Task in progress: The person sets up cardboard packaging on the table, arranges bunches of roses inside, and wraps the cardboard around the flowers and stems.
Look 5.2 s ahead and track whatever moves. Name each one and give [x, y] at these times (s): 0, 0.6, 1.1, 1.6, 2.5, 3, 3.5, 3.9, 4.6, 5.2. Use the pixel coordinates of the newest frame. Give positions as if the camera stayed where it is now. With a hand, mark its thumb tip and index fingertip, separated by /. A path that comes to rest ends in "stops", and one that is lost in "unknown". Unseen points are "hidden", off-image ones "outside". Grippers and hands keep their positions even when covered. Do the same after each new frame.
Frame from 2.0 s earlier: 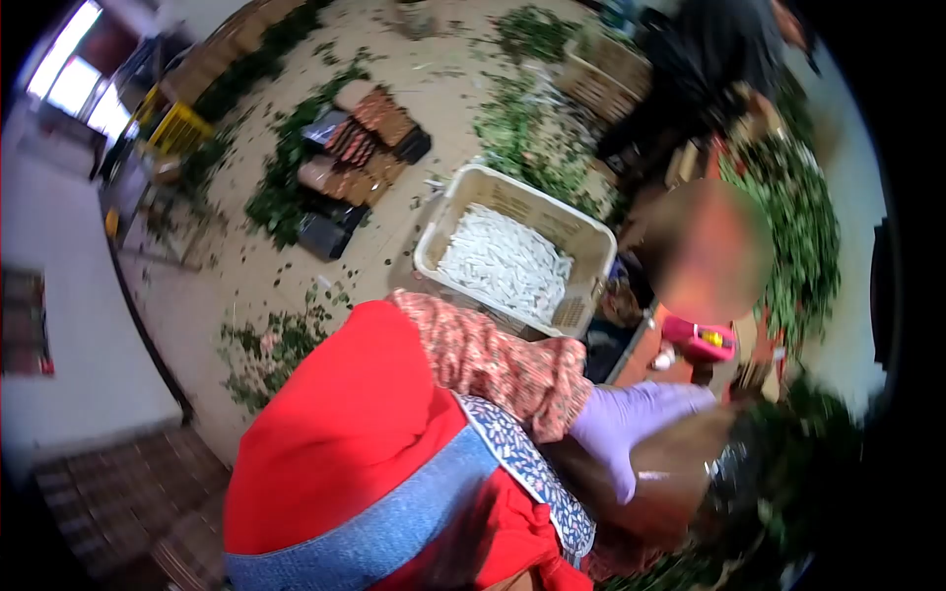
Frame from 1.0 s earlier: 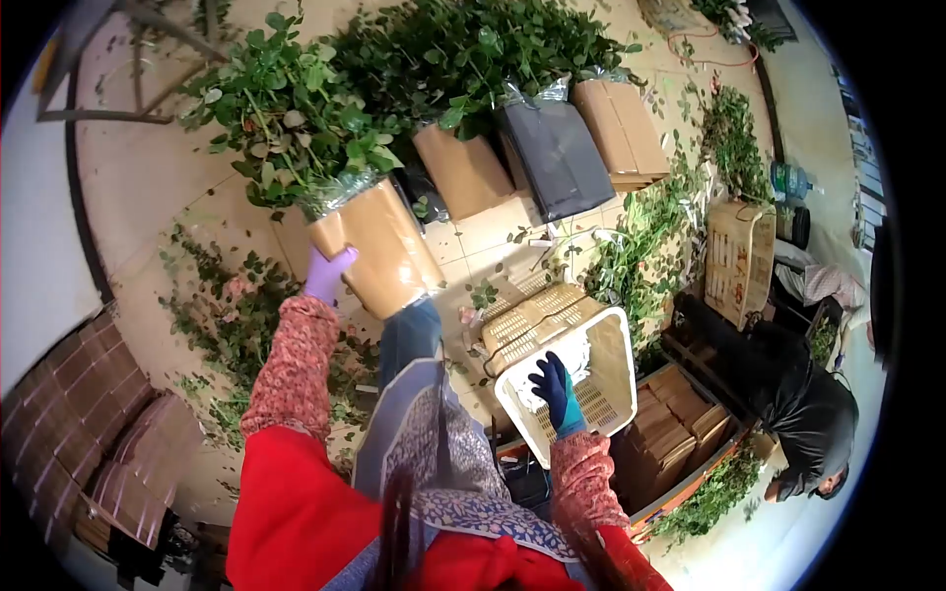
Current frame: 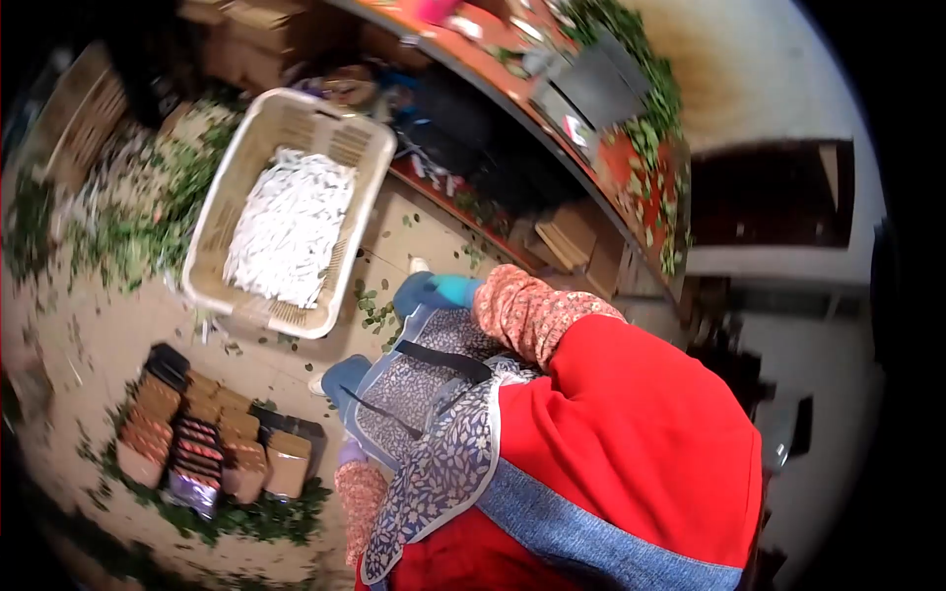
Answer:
large cardboard wrapping sheet: hidden hidden [580, 244] [663, 205] [612, 76] [595, 85] [584, 88] [583, 85] [579, 115] [593, 104]
small cardboard insert: hidden hidden hidden hidden outside outside outside outside [561, 96] [568, 92]
left hand: [360, 441]/[360, 446] [416, 319]/[415, 323] [542, 247]/[517, 250] [612, 185]/[621, 178] [595, 37]/[593, 52] [579, 65]/[577, 76] [569, 44]/[559, 44] outside [561, 88]/[553, 94] [566, 87]/[553, 90]
right hand: [420, 299]/[421, 297] [558, 251]/[566, 236] [550, 274]/[546, 263] [643, 212]/[652, 200] [601, 88]/[590, 80] [586, 88]/[580, 68] [582, 90]/[575, 72] [584, 89]/[577, 70] [575, 107]/[564, 97] [579, 84]/[575, 93]

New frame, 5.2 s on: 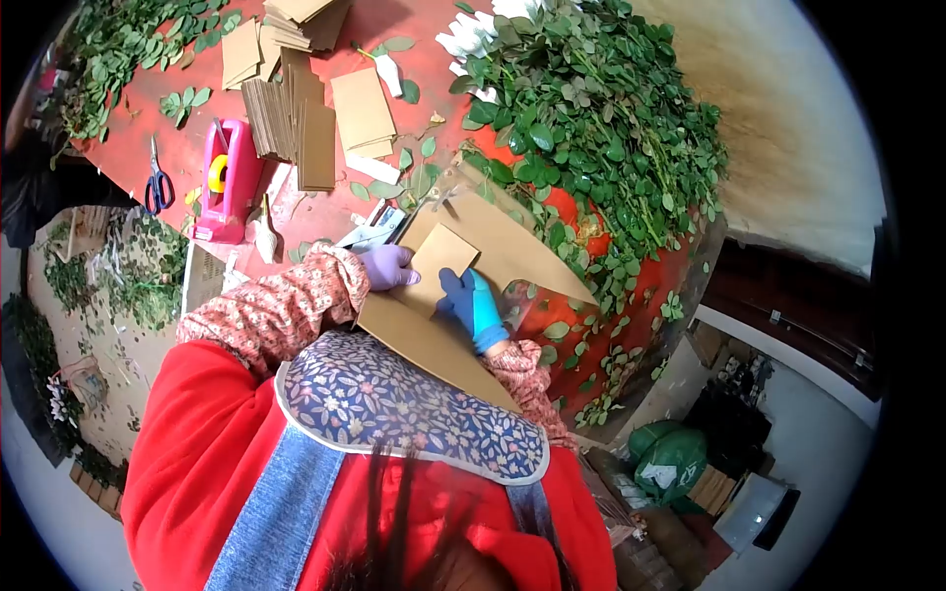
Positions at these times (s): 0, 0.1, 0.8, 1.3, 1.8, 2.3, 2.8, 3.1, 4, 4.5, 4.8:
large cardboard wrapping sheet: [466, 295] [462, 297] [455, 299] [458, 302] [463, 303] [456, 301] [449, 302] [449, 301] [454, 304] [439, 287] [450, 301]
small cardboard insert: [438, 269] [436, 266] [437, 261] [437, 261] [437, 261] [437, 263] [424, 280] [419, 290] stops
bunch of roses with white-netted buds: hidden hidden hidden hidden hidden hidden [585, 85] [572, 112] [661, 80] [603, 84] [713, 102]
left hand: [421, 277]/[411, 272] [418, 277]/[405, 269] [417, 259]/[431, 250] [413, 252]/[416, 246] [422, 251]/[432, 243] [410, 252]/[420, 246] [395, 255]/[415, 239] [398, 257]/[415, 239] [395, 261]/[405, 251] [394, 254]/[402, 242] [396, 268]/[406, 250]
right hand: [443, 269]/[443, 276] [440, 269]/[444, 280] [446, 268]/[460, 279] [447, 262]/[445, 258] [477, 257]/[480, 228] [539, 278]/[542, 234] [575, 61]/[581, 57] [561, 99]/[562, 91] [651, 72]/[652, 63] [589, 73]/[597, 67] [690, 90]/[699, 80]

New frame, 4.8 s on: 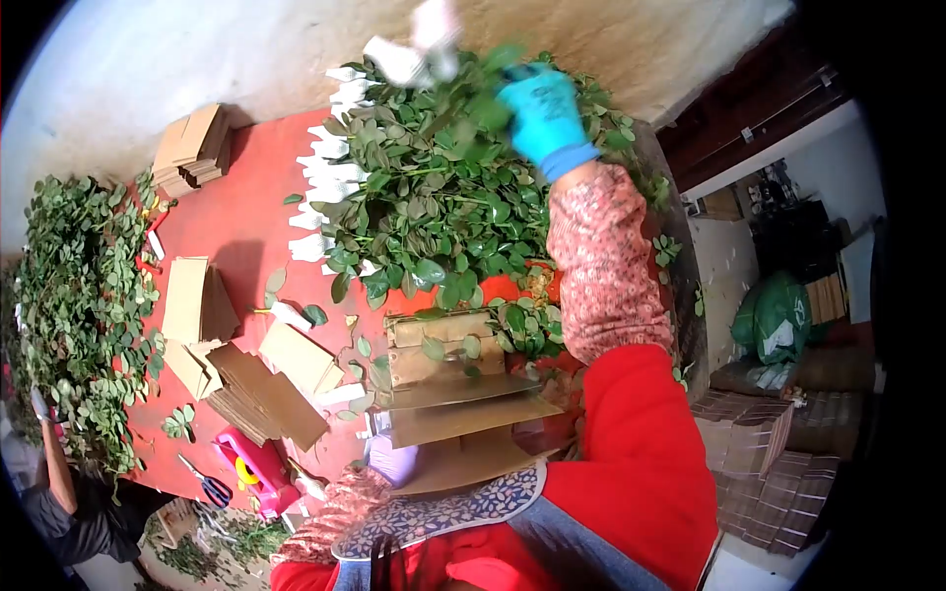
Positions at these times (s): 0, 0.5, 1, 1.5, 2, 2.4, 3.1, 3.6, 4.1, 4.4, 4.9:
bunch of roses with white-netted buds: [510, 96] [471, 135] [671, 152] [464, 223] [442, 168] [492, 132] [646, 163] [566, 249] [624, 283] [761, 317] [584, 70]
left hand: [414, 442]/[411, 424] [414, 439]/[413, 422] [417, 439]/[418, 423] [418, 444]/[421, 430] [332, 380]/[342, 372] [323, 314]/[326, 291] [416, 250]/[420, 221] [498, 272]/[519, 225] [366, 225]/[369, 223] [365, 238]/[364, 232] [374, 242]/[378, 229]
right hand: [484, 111]/[480, 92] [473, 134]/[464, 120] [649, 118]/[649, 100] [462, 221]/[445, 211] [434, 174]/[419, 158] [490, 148]/[484, 130] [651, 153]/[653, 126] [554, 240]/[548, 211] [597, 284]/[592, 262] [719, 266]/[728, 240] [602, 70]/[589, 34]

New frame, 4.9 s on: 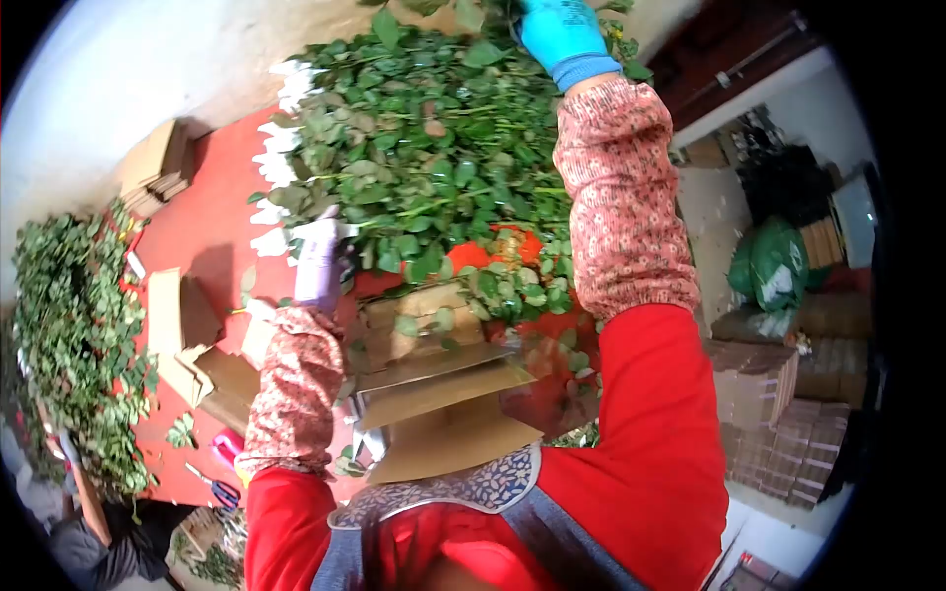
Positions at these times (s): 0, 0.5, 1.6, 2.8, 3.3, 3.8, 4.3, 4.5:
bunch of roses with white-netted buds: [510, 18] [413, 210] [475, 147] [599, 217] [704, 378] [493, 383] [489, 394] [487, 382]
single rose with white-netted bud: hidden hidden [384, 190] [423, 259] [423, 261] [401, 267] stops
left hand: [328, 224]/[334, 211] [313, 232]/[332, 228] [336, 242]/[319, 209] [353, 311]/[351, 289] [324, 313]/[316, 290] [393, 442]/[397, 400] [399, 434]/[398, 391] [394, 419]/[395, 396]
right hand: [528, 15]/outside [405, 209]/[381, 199] [480, 157]/[474, 149] [570, 178]/[555, 166] [640, 338]/[629, 313] [506, 390]/[490, 380] [486, 388]/[468, 376] [492, 373]/[474, 356]

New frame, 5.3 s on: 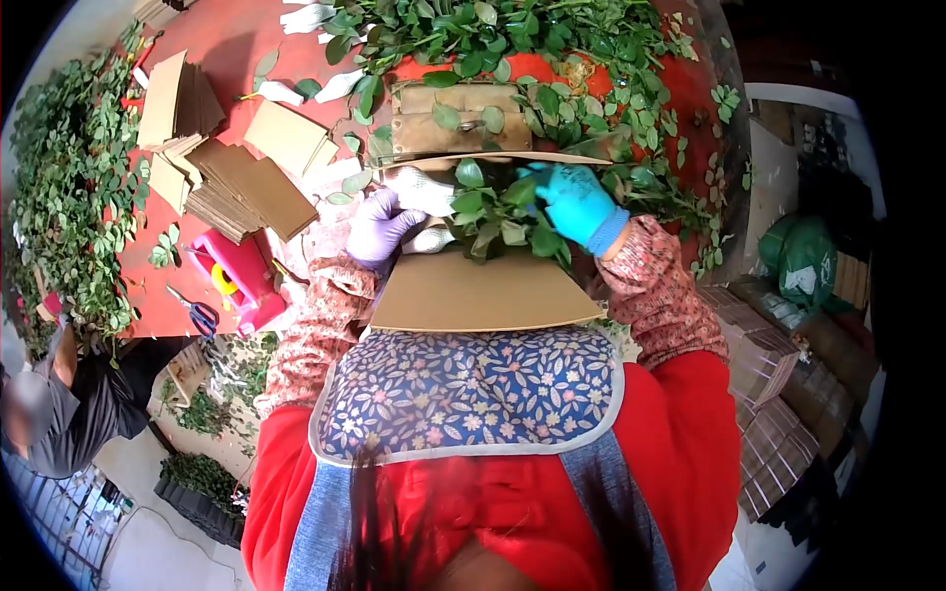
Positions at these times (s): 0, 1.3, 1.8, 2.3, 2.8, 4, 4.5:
bunch of roses with white-netted buds: [525, 210] [523, 213] [511, 223] [507, 222] [511, 227] [521, 221] [526, 222]
left hand: [425, 214]/[428, 193] [440, 206]/[418, 210] [443, 205]/[431, 202] [439, 209]/[434, 197] [452, 223]/[453, 197] [437, 231]/[439, 188] [431, 238]/[453, 192]
right hand: [529, 199]/[516, 177] [535, 196]/[533, 181] [481, 192]/[465, 174] [495, 203]/[492, 171] [492, 221]/[490, 182] [530, 211]/[523, 192] [536, 201]/[519, 166]

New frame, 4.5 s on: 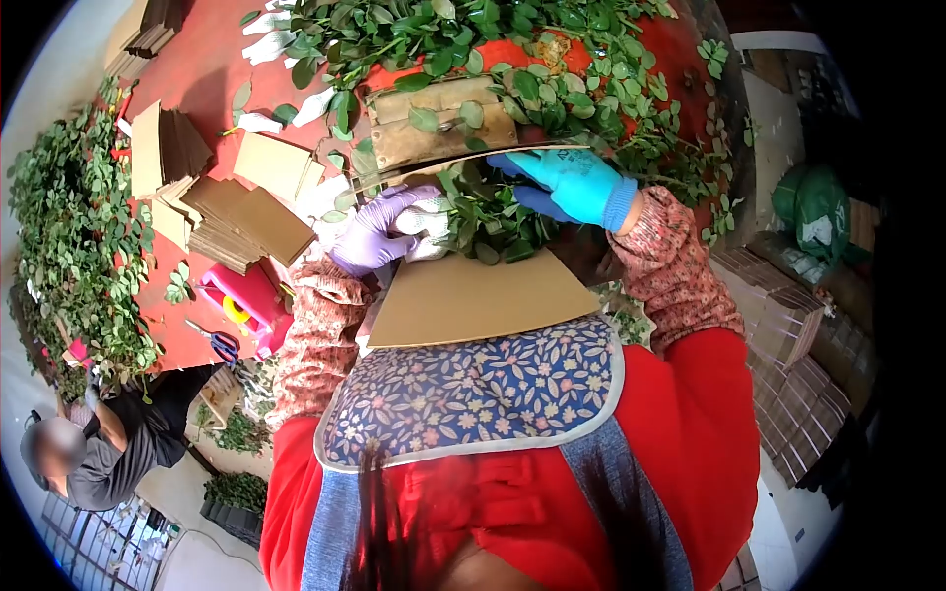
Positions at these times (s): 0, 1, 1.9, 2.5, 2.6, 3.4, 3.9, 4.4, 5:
bunch of roses with white-netted buds: [514, 214] [506, 216] [523, 203] [528, 201] [529, 201] [519, 199] [526, 202] stops
single rose with white-netted bud: [421, 62] [421, 62] [440, 60] [563, 161] [556, 90] [465, 84] stops
single rose with white-netted bud: hidden hidden hidden hidden hidden [430, 20] [495, 7] [550, 178] [561, 179]
left hand: [423, 243]/[437, 195] [395, 201]/[380, 184] [431, 235]/[422, 212] [437, 221]/[429, 187] [430, 234]/[431, 200] [434, 235]/[430, 203] [430, 232]/[429, 196] [426, 226]/[425, 200] [420, 205]/[416, 182]
right hand: [520, 192]/[497, 159] [490, 202]/[461, 182] [405, 51]/[401, 48] [593, 120]/[552, 79] [552, 90]/[530, 62] [442, 43]/[425, 28] [576, 19]/outside [575, 175]/[574, 152] [587, 193]/[572, 159]

